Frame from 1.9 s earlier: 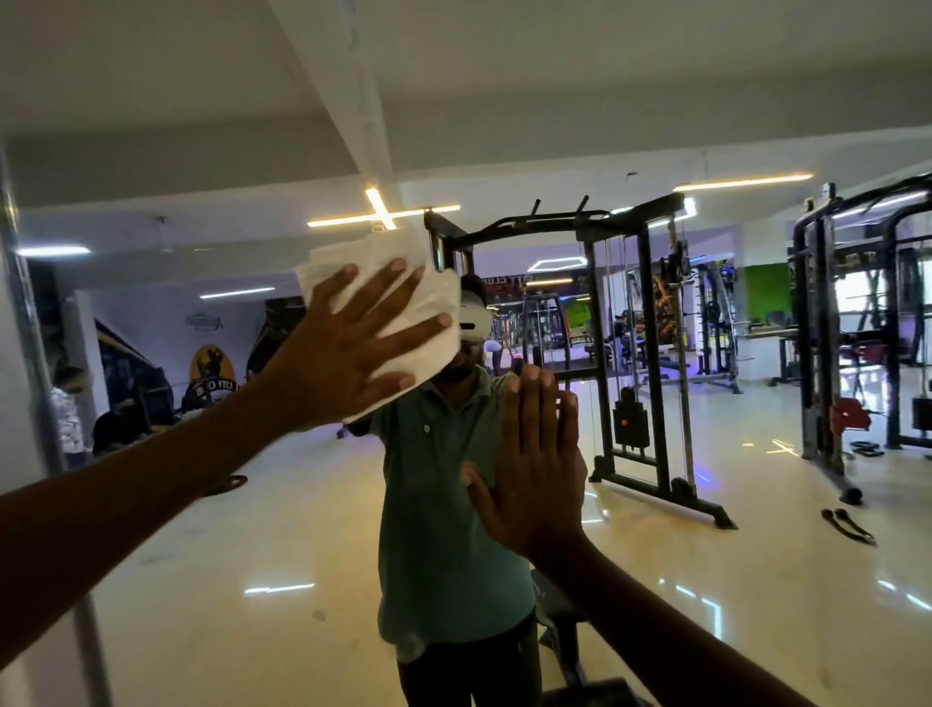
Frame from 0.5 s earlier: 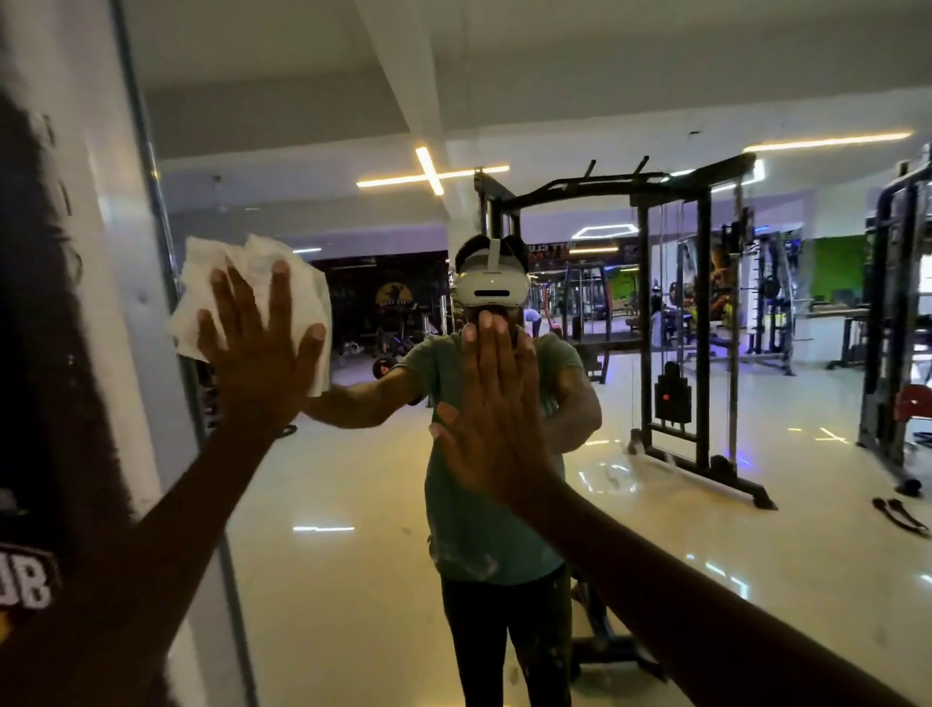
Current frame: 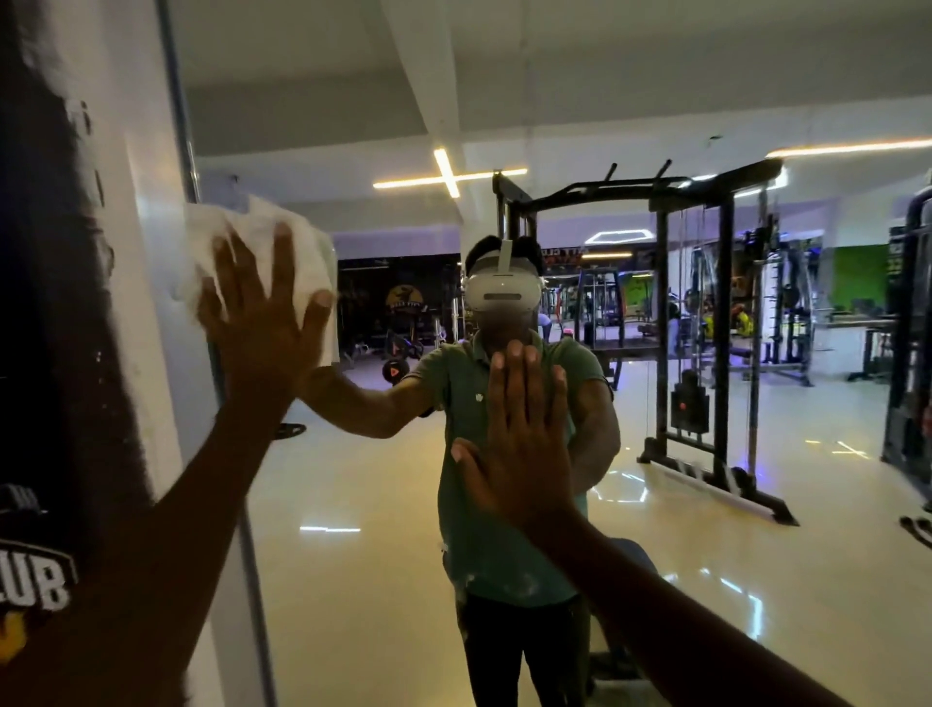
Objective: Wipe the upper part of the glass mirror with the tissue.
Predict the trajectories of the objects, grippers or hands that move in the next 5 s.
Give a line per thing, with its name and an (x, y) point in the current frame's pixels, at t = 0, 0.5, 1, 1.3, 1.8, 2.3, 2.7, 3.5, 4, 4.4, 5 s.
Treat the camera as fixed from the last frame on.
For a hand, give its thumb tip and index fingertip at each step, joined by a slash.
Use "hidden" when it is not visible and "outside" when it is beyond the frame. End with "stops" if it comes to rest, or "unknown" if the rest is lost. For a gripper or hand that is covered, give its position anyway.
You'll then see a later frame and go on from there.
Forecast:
white paper tissue: (259, 280) (295, 259) (358, 211) (369, 263) (278, 252) (303, 413) (276, 458) (376, 527) (369, 511) (441, 508) (496, 545)
left hand: (321, 287)/(272, 233) (354, 265)/(311, 209) (421, 221)/(385, 161) (430, 250)/(377, 201) (330, 237)/(272, 199) (354, 412)/(303, 378) (325, 458)/(277, 417) (427, 552)/(399, 493) (414, 507)/(378, 447) (470, 486)/(416, 450) (549, 543)/(514, 490)
right hand: (457, 429)/(507, 356) (457, 427)/(507, 356) (457, 426)/(507, 356) (454, 430)/(504, 357) (457, 427)/(505, 356) (443, 481)/(484, 408) (445, 507)/(482, 434) (481, 519)/(514, 450) (489, 521)/(513, 451) (538, 498)/(568, 432) (551, 515)/(591, 447)

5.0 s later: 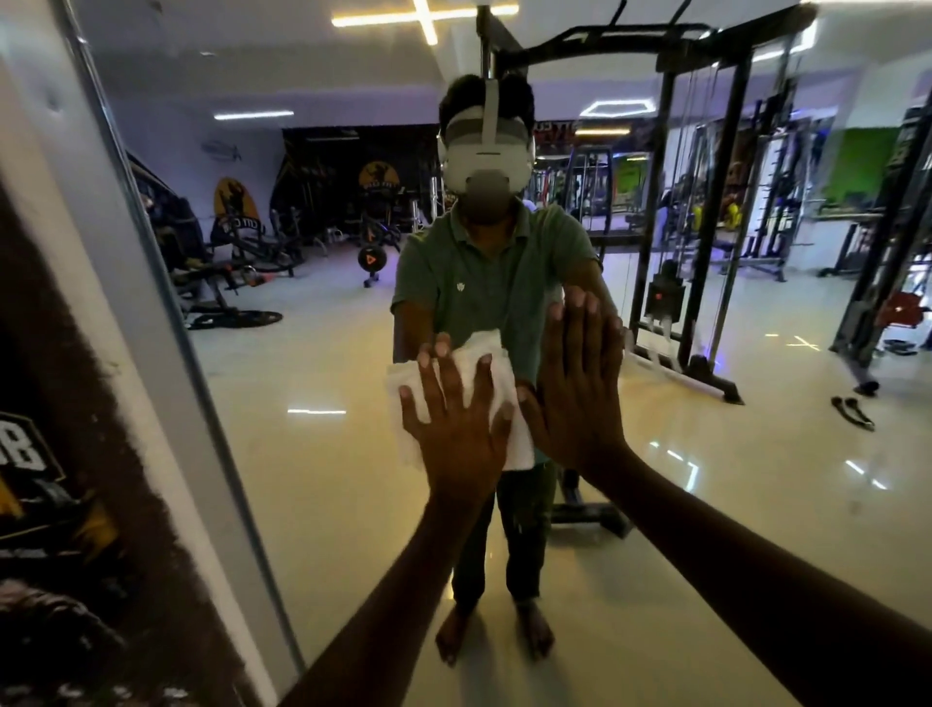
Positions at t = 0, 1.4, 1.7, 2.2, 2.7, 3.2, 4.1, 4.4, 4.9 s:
white paper tissue: (460, 402) (383, 422) (514, 442) (519, 450) (503, 438) (579, 310) (509, 293) (662, 255) (639, 201)
left hand: (513, 401)/(480, 350) (408, 416)/(347, 387) (565, 444)/(538, 389) (567, 454)/(549, 404) (550, 454)/(544, 396) (641, 325)/(632, 260) (552, 296)/(519, 234) (731, 275)/(730, 200) (708, 203)/(678, 130)
right hand: (516, 373)/(561, 307) (574, 410)/(626, 352) (579, 412)/(632, 349) (581, 409)/(632, 352) (579, 409)/(631, 353) (612, 383)/(666, 325) (676, 384)/(729, 329) (664, 364)/(734, 305) (665, 335)/(744, 269)

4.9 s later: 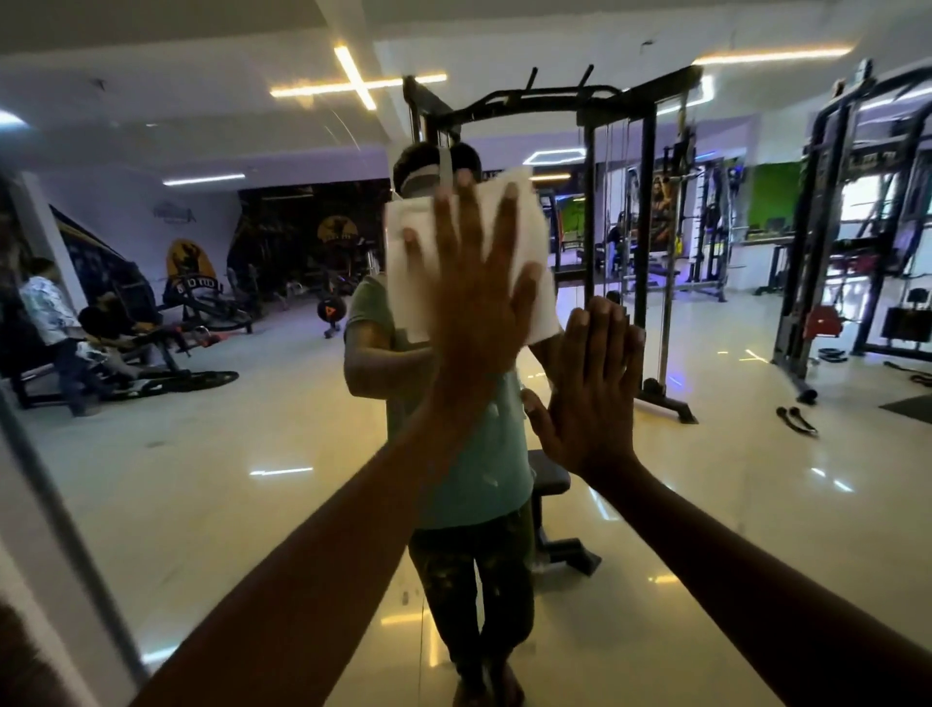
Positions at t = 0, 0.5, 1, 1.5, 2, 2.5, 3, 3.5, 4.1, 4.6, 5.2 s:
white paper tissue: (470, 259) (393, 260) (411, 356) (391, 402) (454, 421) (483, 408) (499, 411) (500, 472) (476, 518) (485, 512) (479, 518)
left hand: (532, 258)/(492, 196) (451, 240)/(380, 201) (451, 338)/(386, 308) (442, 396)/(398, 343) (495, 423)/(488, 367) (520, 426)/(527, 369) (536, 432)/(546, 379) (537, 483)/(531, 429) (510, 527)/(502, 479) (523, 523)/(509, 474) (514, 532)/(501, 486)
right hand: (526, 380)/(585, 313) (526, 385)/(587, 315) (555, 413)/(599, 340) (567, 446)/(617, 377) (570, 454)/(619, 380) (570, 454)/(620, 380) (570, 453)/(621, 379) (549, 545)/(588, 474) stops

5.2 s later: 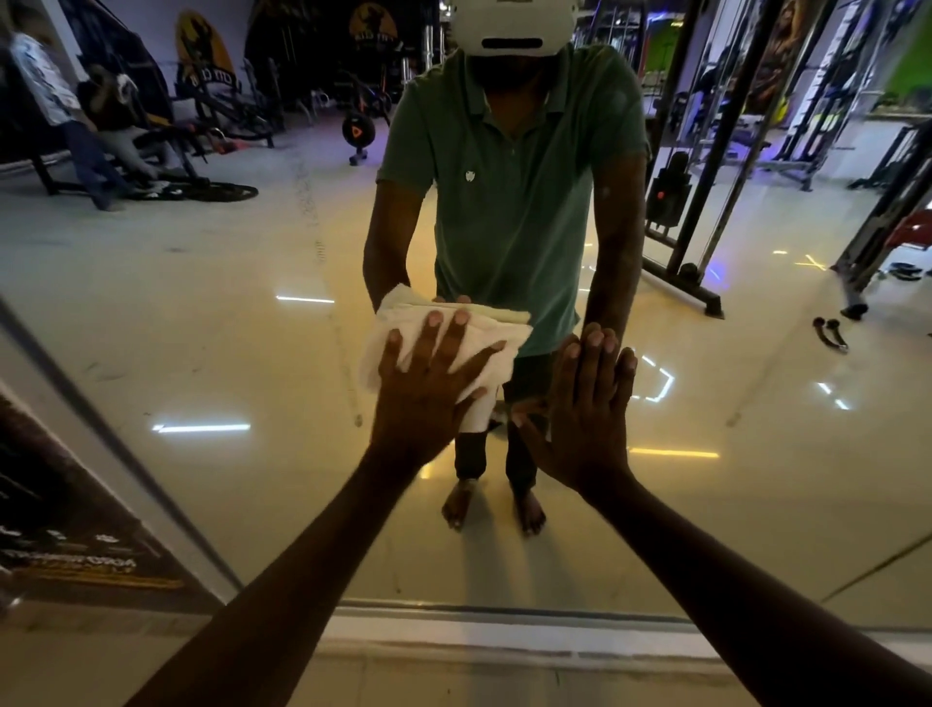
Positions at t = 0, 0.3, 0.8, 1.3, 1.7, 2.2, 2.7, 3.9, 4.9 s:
white paper tissue: (443, 357) (404, 354) (417, 384) (425, 412) (516, 412) (550, 379) (625, 253) (797, 37) (686, 159)
left hand: (482, 379)/(473, 327) (447, 343)/(357, 322) (455, 384)/(375, 363) (461, 418)/(412, 387) (537, 440)/(545, 400) (599, 404)/(578, 348) (692, 286)/(667, 206) (890, 86)/outside (734, 181)/(717, 84)
right hand: (512, 403)/(578, 337) (513, 403)/(573, 338) (563, 449)/(617, 385) (552, 454)/(603, 394) (557, 450)/(603, 396) (581, 445)/(620, 391) (698, 303)/(789, 231) (724, 263)/(835, 178) (752, 341)/(842, 278)

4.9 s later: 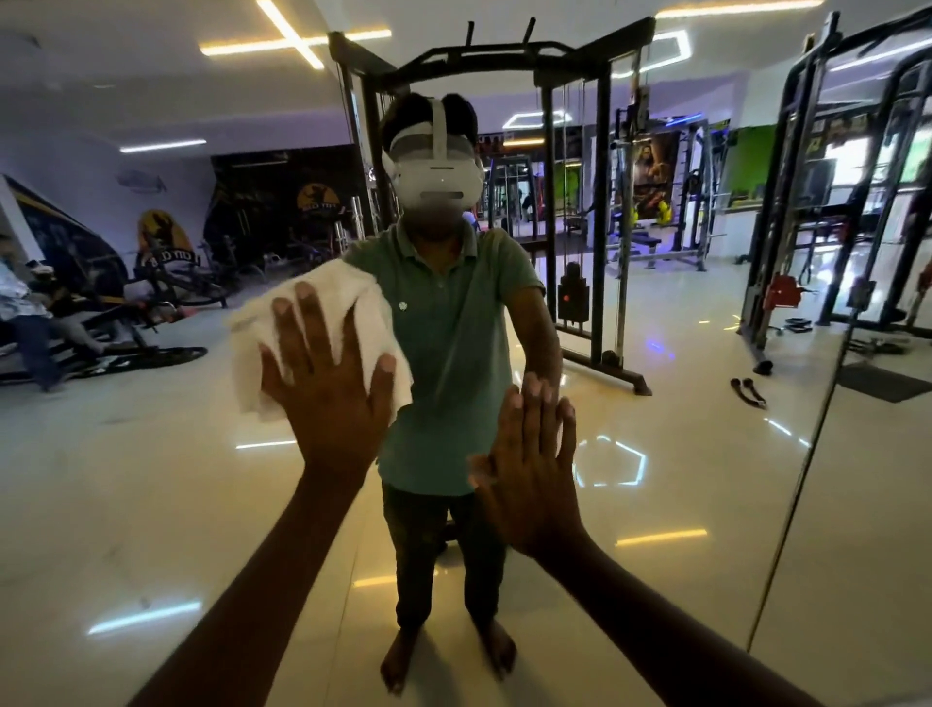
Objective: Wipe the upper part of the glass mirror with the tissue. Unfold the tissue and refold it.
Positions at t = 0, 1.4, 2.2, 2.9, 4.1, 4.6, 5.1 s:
white paper tissue: (320, 344) (388, 481) (411, 507) (486, 470) (525, 447) (532, 464) (515, 372)
left hand: (378, 348)/(319, 297) (441, 483)/(367, 461) (449, 520)/(429, 482) (454, 451)/(474, 445) (461, 331)/(459, 311) (496, 337)/(472, 323) (450, 380)/(490, 343)
right hand: (470, 456)/(519, 394) (469, 535)/(514, 471) (499, 554)/(517, 491) (505, 408)/(497, 410) (563, 365)/(547, 367) (553, 393)/(553, 364) (627, 313)/(582, 357)

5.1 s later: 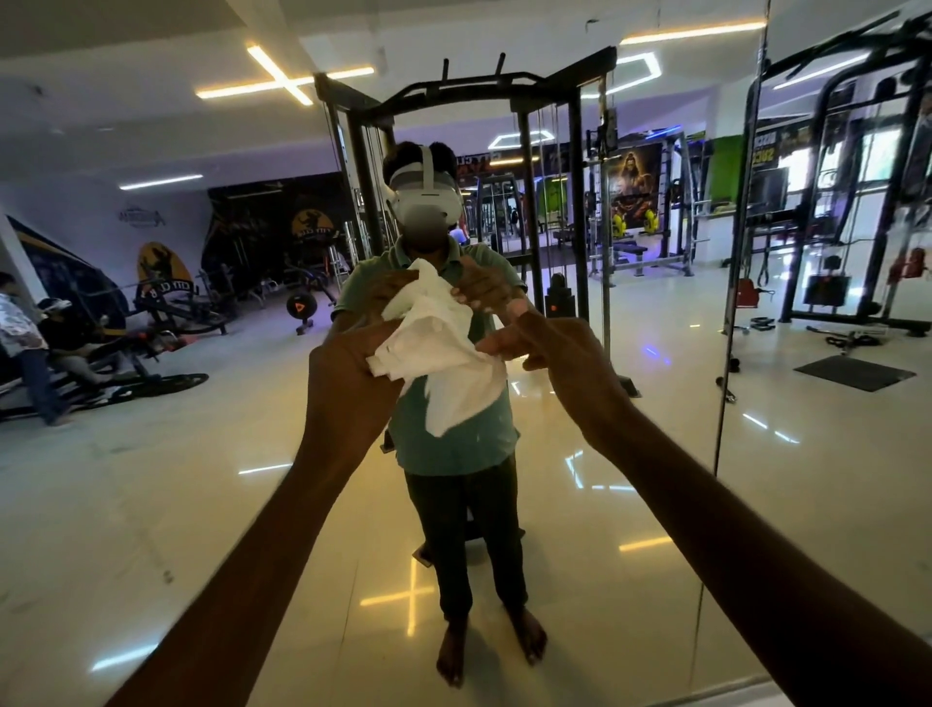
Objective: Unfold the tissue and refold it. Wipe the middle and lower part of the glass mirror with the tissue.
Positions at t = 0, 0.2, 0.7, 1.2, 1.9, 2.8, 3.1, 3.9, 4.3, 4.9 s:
white paper tissue: (440, 357) (450, 354) (445, 390) (467, 399) (454, 428) (456, 395) (501, 379) (469, 410) (465, 444) (403, 377)
left hand: (397, 367)/(416, 337) (420, 358)/(432, 338) (421, 368)/(411, 335) (404, 372)/(427, 376) (457, 385)/(457, 335) (382, 298)/(408, 347) (471, 363)/(463, 354) (441, 341)/(420, 281) (439, 405)/(435, 398) (447, 411)/(418, 358)
right hand: (511, 312)/(491, 345) (486, 364)/(483, 345) (470, 354)/(463, 331) (470, 299)/(476, 309) (447, 319)/(449, 325) (484, 309)/(464, 261) (471, 302)/(456, 245) (470, 376)/(454, 361) (448, 410)/(440, 396) (450, 411)/(489, 338)

